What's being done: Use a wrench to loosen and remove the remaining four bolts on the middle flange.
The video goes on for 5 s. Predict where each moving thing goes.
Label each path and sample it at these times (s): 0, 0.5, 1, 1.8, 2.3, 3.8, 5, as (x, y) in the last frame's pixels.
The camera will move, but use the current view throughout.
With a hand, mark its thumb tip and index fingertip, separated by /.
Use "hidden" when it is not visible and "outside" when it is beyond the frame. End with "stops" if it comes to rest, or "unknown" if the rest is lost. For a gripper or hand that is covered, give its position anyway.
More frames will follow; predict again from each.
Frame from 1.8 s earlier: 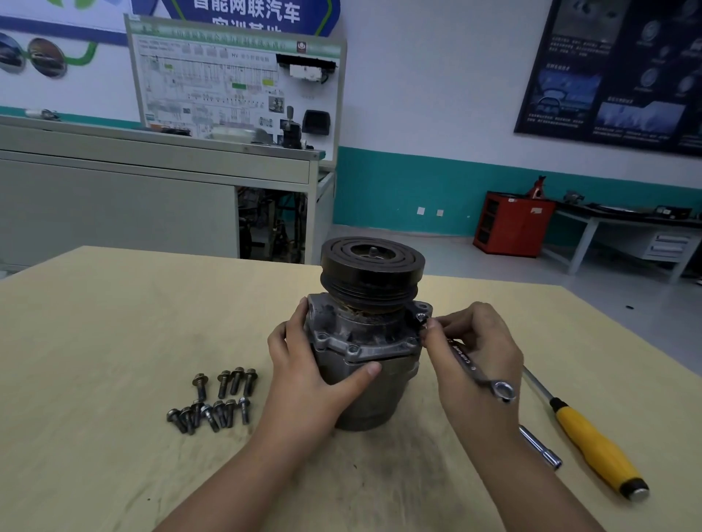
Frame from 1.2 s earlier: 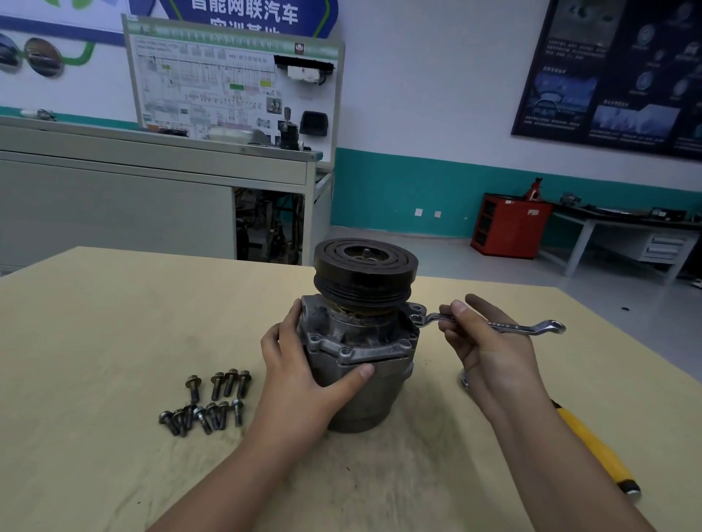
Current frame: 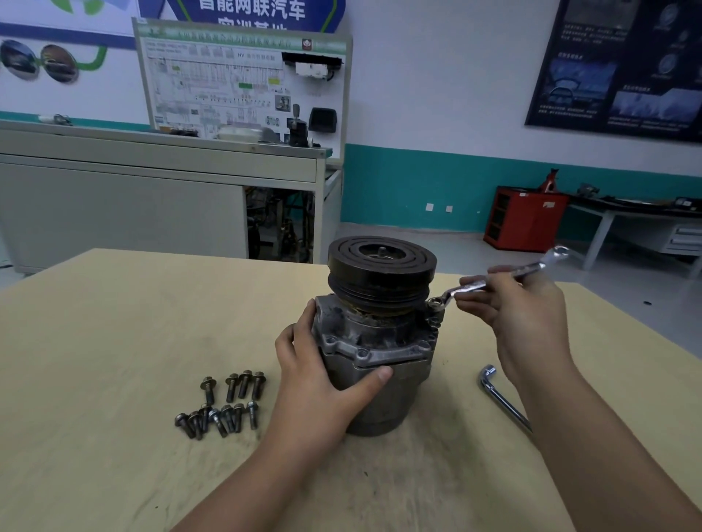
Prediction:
silver double-ended offset ring wrench: (499, 277) (516, 319) (516, 330) (507, 336) (451, 346) (455, 284) (495, 351)
right hand: (488, 279)/(482, 273) (501, 313)/(512, 305) (500, 323)/(509, 313) (493, 308)/(500, 312) (422, 336)/(443, 321) (461, 269)/(452, 272) (467, 341)/(465, 325)

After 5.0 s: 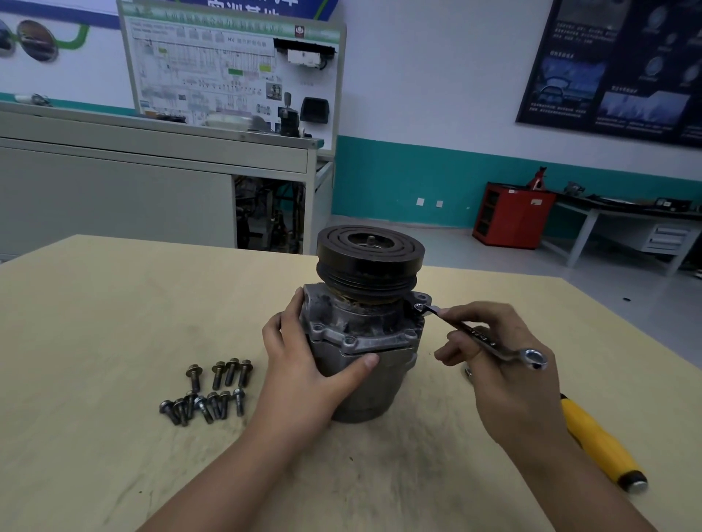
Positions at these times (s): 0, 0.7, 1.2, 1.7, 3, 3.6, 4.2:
silver double-ended offset ring wrench: (478, 338) (471, 288) (450, 267) (499, 294) (496, 320) (468, 287) (446, 268)
right hand: (452, 329)/(450, 313) (471, 280)/(462, 271) (447, 260)/(434, 257) (468, 287)/(470, 289) (469, 320)/(469, 318) (462, 283)/(455, 272) (439, 264)/(434, 263)

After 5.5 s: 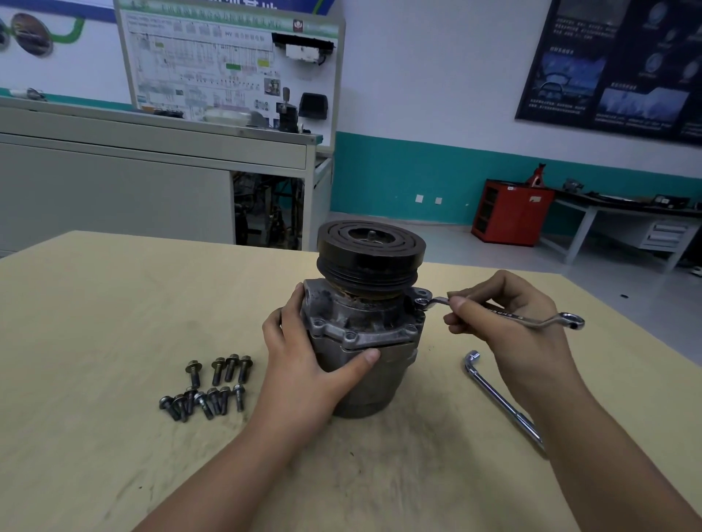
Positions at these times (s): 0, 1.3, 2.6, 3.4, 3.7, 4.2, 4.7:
silver double-ended offset ring wrench: (496, 313) (420, 252) (455, 341) (487, 297) (449, 283) (420, 267) (496, 268)
right hand: (451, 300)/(462, 309) (412, 257)/(407, 255) (424, 328)/(439, 329) (476, 293)/(466, 279) (444, 279)/(440, 276) (414, 279)/(403, 273) (458, 270)/(481, 262)

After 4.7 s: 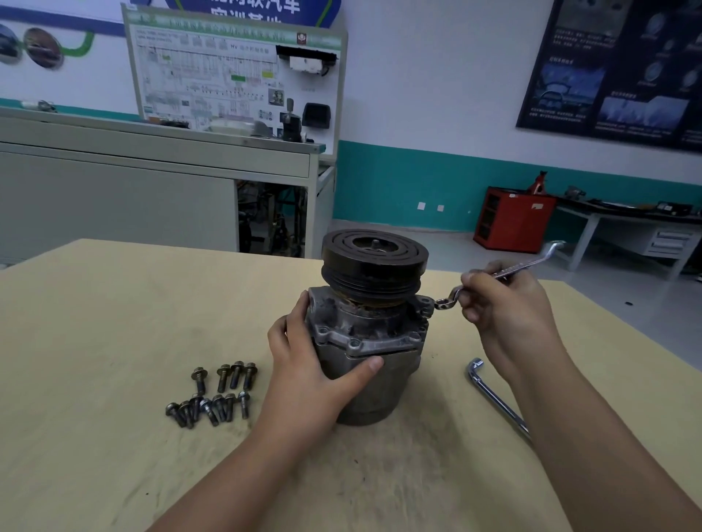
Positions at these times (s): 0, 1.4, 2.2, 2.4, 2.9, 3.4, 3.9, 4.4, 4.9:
silver double-ended offset ring wrench: (498, 275) (507, 319) (500, 328) (503, 312) (456, 286) (427, 275) (521, 295) (475, 344) (481, 325)
right hand: (460, 278)/(483, 270) (466, 283)/(466, 303) (453, 303)/(458, 316) (459, 297)/(464, 277) (447, 259)/(452, 268) (422, 277)/(411, 275) (476, 279)/(497, 283) (438, 309)/(444, 323) (444, 309)/(456, 322)

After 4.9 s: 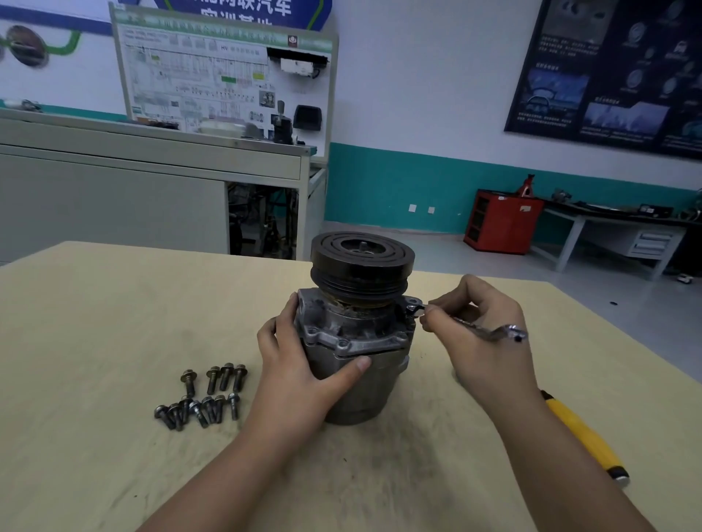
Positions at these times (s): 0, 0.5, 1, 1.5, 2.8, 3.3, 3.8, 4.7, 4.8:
silver double-ended offset ring wrench: (465, 324) (486, 311) (426, 285) (425, 262) (472, 329) (486, 304) (463, 287) (432, 262) (457, 261)
right hand: (430, 309)/(441, 321) (444, 308)/(452, 300) (419, 285)/(417, 282) (418, 263)/(424, 264) (428, 292)/(439, 314) (432, 292)/(450, 300) (437, 265)/(433, 273) (423, 264)/(420, 257) (443, 262)/(448, 252)

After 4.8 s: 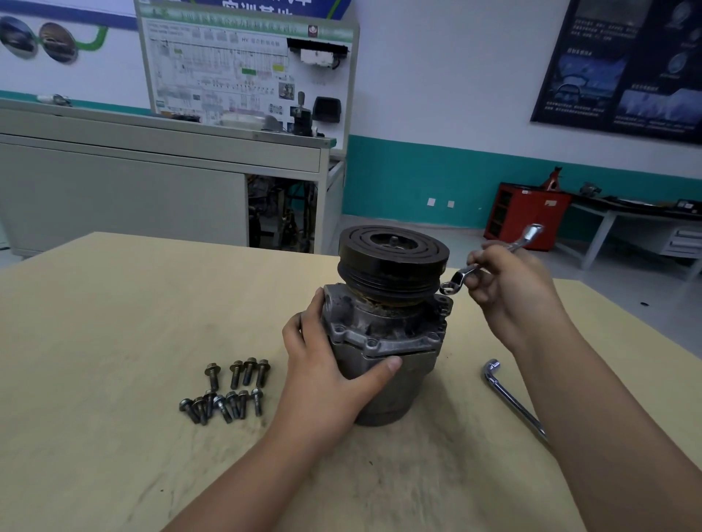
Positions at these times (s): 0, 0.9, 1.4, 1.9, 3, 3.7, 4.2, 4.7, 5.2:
silver double-ended offset ring wrench: (490, 259) (507, 341) (508, 303) (446, 285) (526, 324) (511, 340) (509, 303) (521, 290) (500, 392)
right hand: (475, 259)/(481, 250) (480, 318)/(484, 319) (500, 294)/(509, 283) (440, 279)/(437, 282) (479, 291)/(494, 308) (470, 304)/(480, 321) (472, 294)/(487, 284) (505, 277)/(510, 272) (488, 376)/(498, 407)

